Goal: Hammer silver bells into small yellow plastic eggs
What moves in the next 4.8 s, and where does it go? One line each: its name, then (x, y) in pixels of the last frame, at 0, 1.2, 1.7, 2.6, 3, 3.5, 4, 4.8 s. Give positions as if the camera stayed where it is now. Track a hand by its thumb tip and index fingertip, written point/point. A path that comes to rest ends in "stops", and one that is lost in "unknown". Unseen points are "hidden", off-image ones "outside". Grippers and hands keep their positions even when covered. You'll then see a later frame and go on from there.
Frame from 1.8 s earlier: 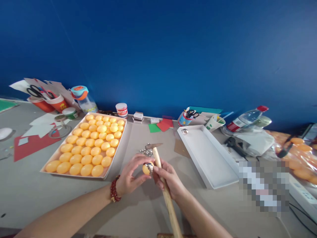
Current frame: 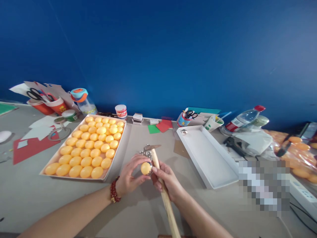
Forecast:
yellow plastic egg with silver bells: (146, 169) (147, 168) (147, 168) (131, 161) (135, 158) (132, 161) (133, 161) (146, 172)
left hand: (149, 178)/(150, 161) (150, 176)/(151, 162) (150, 174)/(152, 161) (138, 150)/(135, 160) (136, 148)/(140, 153) (137, 150)/(136, 156) (136, 149)/(139, 160) (151, 184)/(152, 165)
right hand: (153, 167)/(152, 168) (151, 168)/(150, 164) (151, 170)/(152, 161) (158, 160)/(154, 159) (158, 160)/(154, 159) (159, 159)/(154, 159) (160, 159)/(155, 159) (153, 170)/(149, 168)

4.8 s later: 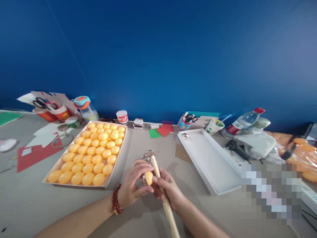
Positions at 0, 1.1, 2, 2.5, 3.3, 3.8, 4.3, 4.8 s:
left hand: (153, 190)/(154, 170) (152, 189)/(154, 171) (153, 193)/(154, 169) (149, 188)/(150, 170) (152, 185)/(153, 169) stops
right hand: (154, 176)/(150, 174) (152, 179)/(150, 175) (150, 177)/(150, 172) (152, 177)/(150, 170) (151, 178)/(152, 166) stops

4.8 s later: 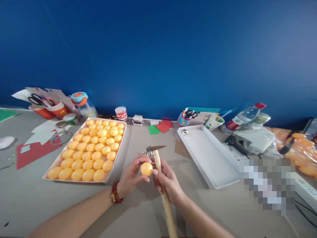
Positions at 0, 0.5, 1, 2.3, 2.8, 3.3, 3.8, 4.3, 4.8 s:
yellow plastic egg with silver bells: (147, 169) (148, 168) (146, 160) (148, 166) (149, 167) (146, 167) (147, 170) (150, 169) (147, 164)
left hand: (149, 180)/(150, 163) (151, 179)/(152, 160) (142, 160)/(149, 155) (146, 165)/(152, 166) (146, 169)/(155, 164) (145, 167)/(153, 168) (145, 161)/(154, 179) (150, 179)/(153, 163) (145, 167)/(150, 160)
right hand: (154, 169)/(151, 162) (153, 168)/(152, 161) (153, 167)/(153, 161) (152, 169)/(153, 159) (150, 171)/(151, 161) (148, 174)/(150, 162) (148, 175)/(150, 163) (149, 173)/(153, 161) (154, 166)/(155, 159)

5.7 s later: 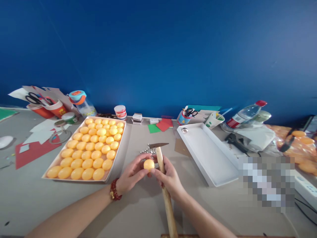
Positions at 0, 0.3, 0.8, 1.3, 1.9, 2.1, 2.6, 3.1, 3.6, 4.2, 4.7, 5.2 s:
hammer with wooden handle: (165, 187) (165, 188) (165, 187) (164, 187) (165, 186) (165, 186) (165, 186) (165, 186) (175, 174) (158, 148) (171, 165) (169, 176)
yellow plastic egg with silver bells: (149, 165) (150, 166) (148, 164) (148, 166) (148, 165) (148, 165) (148, 163) (148, 163) (140, 156) (143, 159) (145, 161) (144, 158)
left hand: (148, 170)/(152, 157) (149, 172)/(152, 161) (147, 169)/(152, 157) (148, 171)/(153, 158) (148, 170)/(152, 160) (149, 170)/(153, 158) (148, 168)/(152, 158) (148, 170)/(150, 157) (142, 158)/(141, 152) (146, 163)/(145, 155) (145, 165)/(148, 156) (142, 159)/(145, 152)
right hand: (151, 167)/(153, 158) (151, 168)/(153, 158) (152, 166)/(153, 160) (152, 167)/(152, 161) (153, 166)/(153, 160) (153, 166)/(153, 160) (152, 166)/(153, 160) (152, 166)/(153, 159) (164, 155)/(164, 156) (156, 152)/(156, 153) (157, 153)/(158, 153) (155, 159)/(157, 160)

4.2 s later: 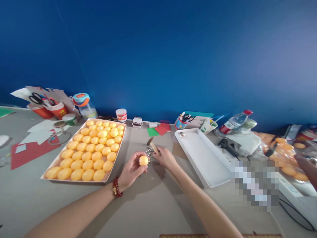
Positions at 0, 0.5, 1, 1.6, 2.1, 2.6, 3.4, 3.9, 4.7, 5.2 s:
hammer with wooden handle: (157, 151) (170, 167) (169, 177) (168, 176) (167, 173) (166, 172) (168, 174) (171, 156) stops
yellow plastic egg with silver bells: (144, 161) (146, 162) (145, 159) (146, 160) (145, 159) (142, 158) (153, 159) (157, 140) (154, 139) (156, 142)
left hand: (147, 164)/(146, 156) (146, 166)/(149, 157) (143, 160)/(146, 154) (145, 162)/(148, 155) (145, 161)/(147, 153) (141, 156)/(144, 154) (153, 164)/(156, 153) (160, 144)/(163, 135) (156, 144)/(159, 134) (158, 147)/(162, 136)
right hand: (155, 155)/(155, 155) (157, 155)/(157, 155) (156, 160)/(157, 161) (156, 161)/(157, 162) (155, 156)/(158, 158) (154, 154)/(156, 156) (157, 156)/(153, 151) (160, 138)/(159, 135) (158, 140)/(155, 134) (159, 141)/(156, 134)

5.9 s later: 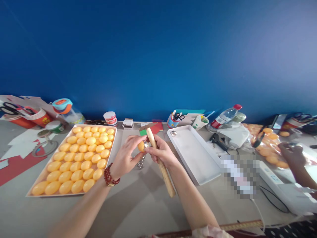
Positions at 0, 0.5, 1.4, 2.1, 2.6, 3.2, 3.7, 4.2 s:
hammer with wooden handle: (160, 160) (160, 159) (159, 160) (159, 160) (159, 160) (160, 162) (159, 161) (149, 157)
yellow plastic egg with silver bells: (143, 145) (142, 146) (143, 152) (143, 151) (144, 150) (144, 150) (143, 149) (128, 153)
left hand: (144, 150)/(148, 137) (143, 150)/(147, 139) (145, 156)/(148, 146) (145, 158)/(146, 147) (146, 158)/(147, 144) (145, 157)/(147, 144) (145, 157)/(145, 142) (129, 152)/(131, 146)
right hand: (145, 149)/(146, 138) (144, 152)/(144, 137) (144, 154)/(144, 138) (143, 158)/(144, 139) (144, 155)/(146, 138) (145, 152)/(147, 138) (145, 153)/(146, 140) (146, 159)/(144, 157)

